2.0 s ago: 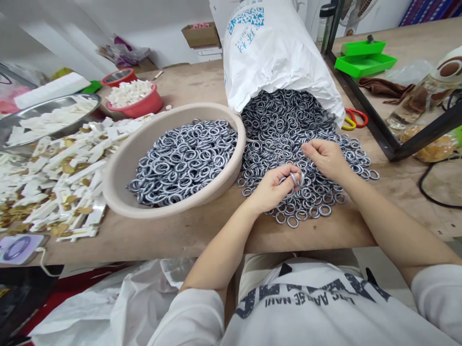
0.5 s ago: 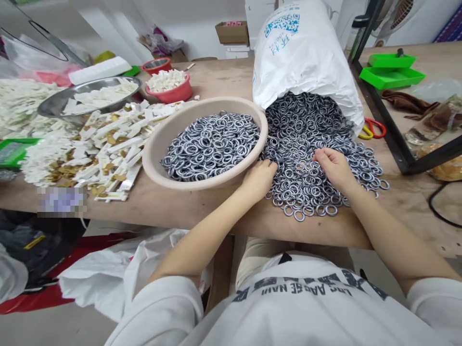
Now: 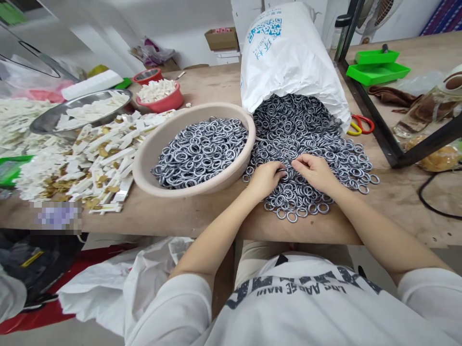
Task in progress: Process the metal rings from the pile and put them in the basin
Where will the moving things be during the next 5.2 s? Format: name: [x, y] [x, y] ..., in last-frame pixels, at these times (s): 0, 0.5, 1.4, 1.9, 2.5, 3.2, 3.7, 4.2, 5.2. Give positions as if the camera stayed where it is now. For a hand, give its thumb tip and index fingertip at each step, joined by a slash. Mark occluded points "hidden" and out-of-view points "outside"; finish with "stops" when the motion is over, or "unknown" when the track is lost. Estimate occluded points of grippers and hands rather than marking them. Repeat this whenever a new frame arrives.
small cream-handled trimming knife: [297, 162] [305, 157] [309, 155] [300, 165] [297, 162] [302, 162] [292, 166] [296, 161] [297, 161]
handful of silver metal rings: [284, 170] [293, 163] [296, 164] [293, 166] [270, 154] [288, 170] [284, 169] [278, 160] [289, 167]
left hand: [284, 172]/[285, 171] [296, 164]/[293, 164] [300, 171]/[297, 169] [300, 174]/[296, 174] [280, 152]/[281, 161] [294, 161]/[290, 170] [289, 158]/[285, 167] [283, 153]/[284, 158] [293, 157]/[293, 166]
right hand: [293, 163]/[294, 168] [296, 160]/[299, 159] [299, 156]/[304, 165] [299, 163]/[310, 173] [286, 166]/[294, 168] [289, 161]/[299, 173] [287, 170]/[298, 177] [292, 160]/[301, 168] [289, 163]/[285, 160]

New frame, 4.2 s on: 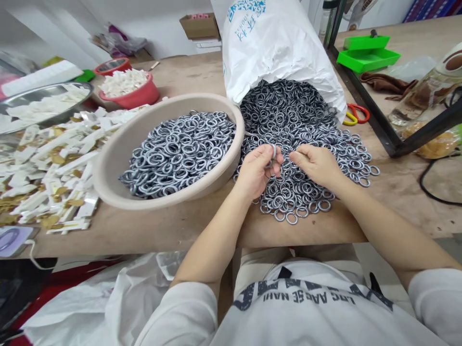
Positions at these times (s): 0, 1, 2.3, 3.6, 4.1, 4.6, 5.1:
small cream-handled trimming knife: [293, 156] [295, 156] [277, 169] [301, 188] [306, 233] [308, 259] [290, 277]
handful of silver metal rings: [273, 157] [287, 164] [261, 155] [286, 205] [293, 245] [294, 271] [274, 304]
left hand: [278, 148]/[280, 153] [290, 152]/[290, 162] [264, 144]/[269, 142] [297, 199]/[288, 203] [296, 237]/[292, 243] [302, 255]/[294, 260] [273, 291]/[280, 285]
right hand: [289, 155]/[299, 164] [286, 159]/[281, 156] [275, 172]/[276, 168] [291, 195]/[300, 199] [290, 246]/[289, 224] [303, 271]/[322, 270] [287, 292]/[313, 287]

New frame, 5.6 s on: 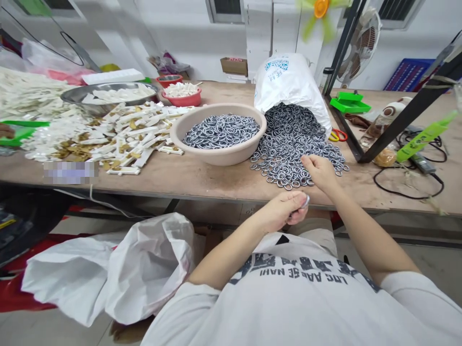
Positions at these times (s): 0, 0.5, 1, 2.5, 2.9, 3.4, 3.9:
small cream-handled trimming knife: [304, 159] [271, 161] [273, 154] [289, 157] [288, 159] [289, 149] [265, 159]
handful of silver metal rings: [303, 204] [245, 178] [263, 161] [284, 158] [283, 160] [281, 170] [252, 178]
left hand: [300, 186]/[295, 201] [249, 167]/[252, 170] [264, 154]/[265, 164] [285, 147]/[284, 158] [284, 149]/[284, 159] [282, 161]/[282, 172] [254, 167]/[256, 168]
right hand: [300, 160]/[307, 174] [269, 163]/[272, 161] [265, 157]/[269, 158] [287, 157]/[291, 160] [286, 159]/[292, 164] [285, 149]/[291, 157] [263, 158]/[264, 159]

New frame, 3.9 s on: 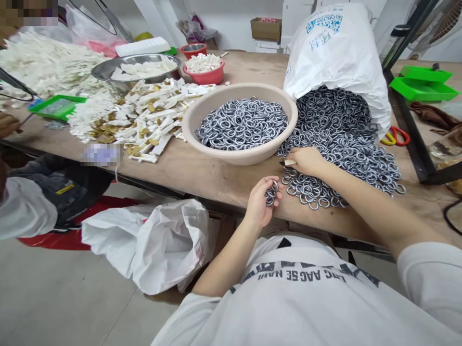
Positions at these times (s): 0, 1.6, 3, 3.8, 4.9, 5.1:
small cream-handled trimming knife: [289, 162] [314, 168] [281, 162] [309, 171] [316, 163] [298, 165]
handful of silver metal rings: [271, 193] hidden [277, 187] [295, 181] [311, 211] [282, 190]
right hand: [286, 161]/[288, 161] [301, 174]/[310, 173] [281, 164]/[284, 162] [298, 169]/[298, 174] [311, 167]/[318, 178] [293, 168]/[302, 169]

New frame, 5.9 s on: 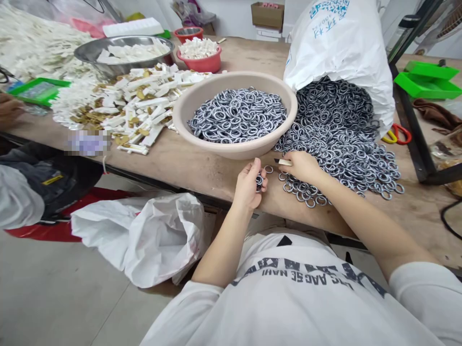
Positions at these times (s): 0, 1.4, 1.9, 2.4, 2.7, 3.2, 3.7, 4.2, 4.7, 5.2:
small cream-handled trimming knife: [284, 162] [303, 183] [270, 171] [310, 175] [321, 177] [305, 187] [287, 161] [308, 169] [320, 169] [310, 186]
handful of silver metal rings: [258, 183] [292, 189] [255, 193] [292, 185] [297, 190] [295, 193] [273, 194] [287, 182] [299, 193] [296, 196]
left hand: [262, 158]/[261, 169] [297, 171]/[294, 181] [260, 178]/[262, 175] [298, 172]/[296, 178] [304, 173]/[301, 184] [302, 175]/[300, 184] [280, 180]/[282, 184] [300, 178]/[296, 178] [309, 176]/[305, 185] [303, 173]/[302, 184]
right hand: [281, 166]/[284, 164] [295, 187]/[306, 193] [267, 172]/[269, 166] [298, 172]/[300, 175] [309, 177]/[314, 184] [300, 191]/[311, 196] [284, 163]/[292, 163] [300, 172]/[310, 180] [311, 172]/[307, 175] [307, 189]/[313, 193]

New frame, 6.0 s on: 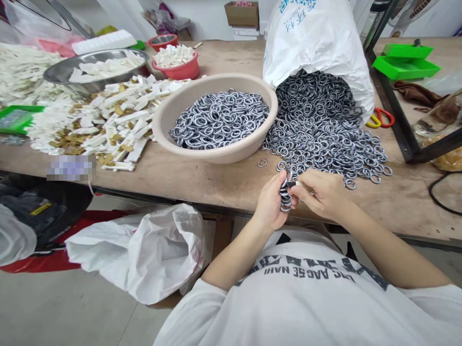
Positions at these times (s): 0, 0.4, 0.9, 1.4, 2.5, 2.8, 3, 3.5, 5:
small cream-handled trimming knife: [297, 185] [306, 155] [263, 157] [306, 168] [317, 159] [304, 155] [302, 153] [286, 155] [288, 183]
handful of silver metal rings: [285, 196] [287, 203] [243, 194] [283, 179] [284, 186] hidden hidden hidden hidden
left hand: [287, 169]/[290, 182] [287, 178]/[286, 192] [240, 174]/[246, 184] [291, 170]/[291, 175] [292, 177]/[291, 179] unknown
right hand: [293, 188]/[300, 193] [299, 158]/[305, 172] [260, 163]/[263, 164] [294, 168]/[295, 171] [312, 159]/[314, 170] [302, 155]/[303, 164] [300, 152]/[303, 160] [284, 157]/[287, 160] [284, 188]/[296, 196]

